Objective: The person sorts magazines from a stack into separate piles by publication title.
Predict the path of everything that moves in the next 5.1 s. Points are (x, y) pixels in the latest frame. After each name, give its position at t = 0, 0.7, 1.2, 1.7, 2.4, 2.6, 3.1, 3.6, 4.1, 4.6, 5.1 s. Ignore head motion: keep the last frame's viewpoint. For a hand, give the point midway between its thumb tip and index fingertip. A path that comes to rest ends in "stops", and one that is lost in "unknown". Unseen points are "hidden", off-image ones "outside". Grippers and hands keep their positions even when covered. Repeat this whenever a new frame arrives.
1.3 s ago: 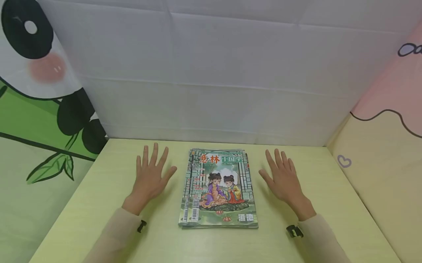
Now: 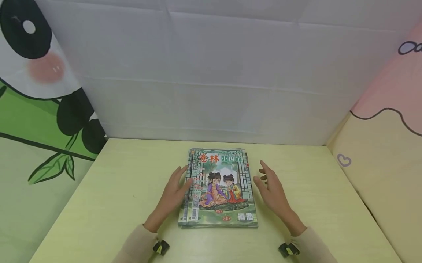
green magazine with two girls on the cover: (221, 186) (221, 186) (221, 186) (221, 186) (224, 184) (229, 182) (247, 183) (246, 183) (263, 182) (274, 185) (275, 188)
left hand: (184, 171) (187, 179) (188, 179) (189, 180) (192, 179) (196, 178) (212, 181) (213, 186) (230, 189) (244, 191) (248, 191)
right hand: (251, 168) (242, 182) (242, 185) (241, 184) (244, 180) (249, 178) (269, 179) (268, 180) (285, 179) (295, 183) (296, 183)

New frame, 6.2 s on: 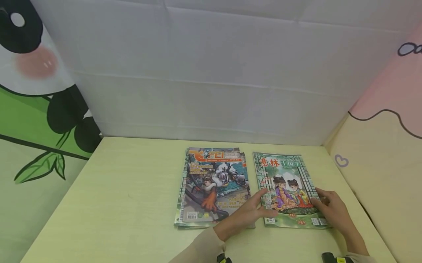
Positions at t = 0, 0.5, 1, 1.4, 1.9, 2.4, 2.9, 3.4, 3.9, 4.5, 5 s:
left hand: (265, 198) (259, 196) (225, 182) (200, 173) (184, 165) (179, 169) (181, 176) (182, 178) stops
right hand: (306, 192) (307, 190) (294, 185) (277, 179) (254, 174) (244, 180) (239, 187) stops

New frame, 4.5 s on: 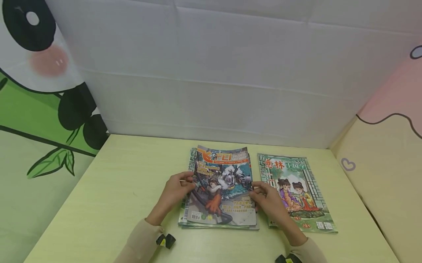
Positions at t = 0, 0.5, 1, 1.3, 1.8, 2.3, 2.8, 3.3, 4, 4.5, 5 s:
gray comic magazine with orange title: (222, 187) (222, 186) (221, 184) (216, 182) (199, 176) (179, 175) (162, 176) (151, 176) (145, 180) stops
left hand: (188, 179) (189, 179) (187, 178) (182, 176) (166, 169) (146, 169) (129, 169) (116, 169) (111, 173) (114, 174) unknown
right hand: (244, 189) (244, 188) (243, 187) (238, 185) (220, 178) (198, 178) (182, 176) (170, 178) (165, 183) (166, 186) (166, 188)

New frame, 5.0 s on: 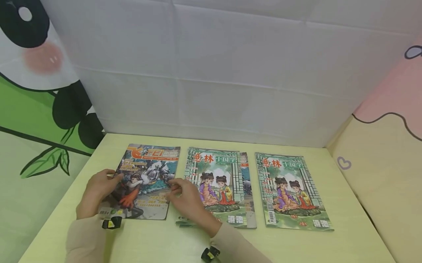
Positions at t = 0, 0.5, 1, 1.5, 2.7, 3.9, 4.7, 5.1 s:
green magazine with two girls on the cover: (212, 185) (212, 185) (212, 185) (212, 185) (214, 186) (225, 187) stops
right hand: (163, 187) (186, 176) (218, 174) (236, 174) (237, 181) (245, 183) stops

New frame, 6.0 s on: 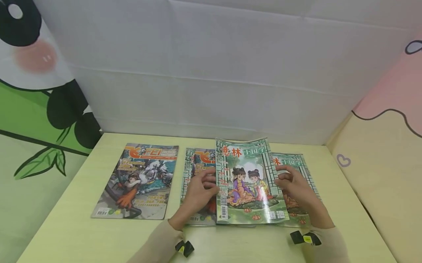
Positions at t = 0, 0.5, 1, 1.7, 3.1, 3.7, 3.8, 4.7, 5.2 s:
green magazine with two girls on the cover: (247, 182) (264, 181) (279, 183) (295, 185) stops
left hand: (212, 179) (229, 179) (246, 180) (262, 184) (269, 192) (263, 191) (256, 188) (182, 160) (182, 163)
right hand: (268, 174) (285, 174) (300, 176) (313, 179) (311, 183) (312, 174) (310, 173) (277, 165) (262, 166)

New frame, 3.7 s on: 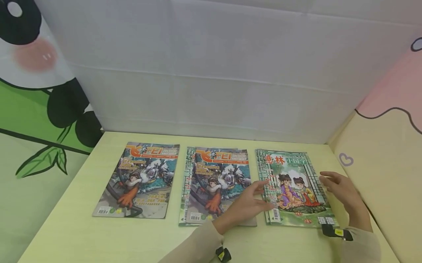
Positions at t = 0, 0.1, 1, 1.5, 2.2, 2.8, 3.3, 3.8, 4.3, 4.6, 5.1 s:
gray comic magazine with orange title: (222, 186) (222, 186) (222, 186) (222, 186) (222, 184) (223, 185) (226, 185) (226, 185) (225, 184) (224, 184) (212, 180)
left hand: (264, 190) (257, 188) (182, 159) (182, 162) (190, 171) (190, 171) (189, 175) (190, 177) (189, 177) (188, 176) (177, 171)
right hand: (314, 174) (312, 172) (278, 164) (264, 166) (246, 179) (244, 182) (245, 180) (245, 180) (245, 178) (244, 177) (233, 174)

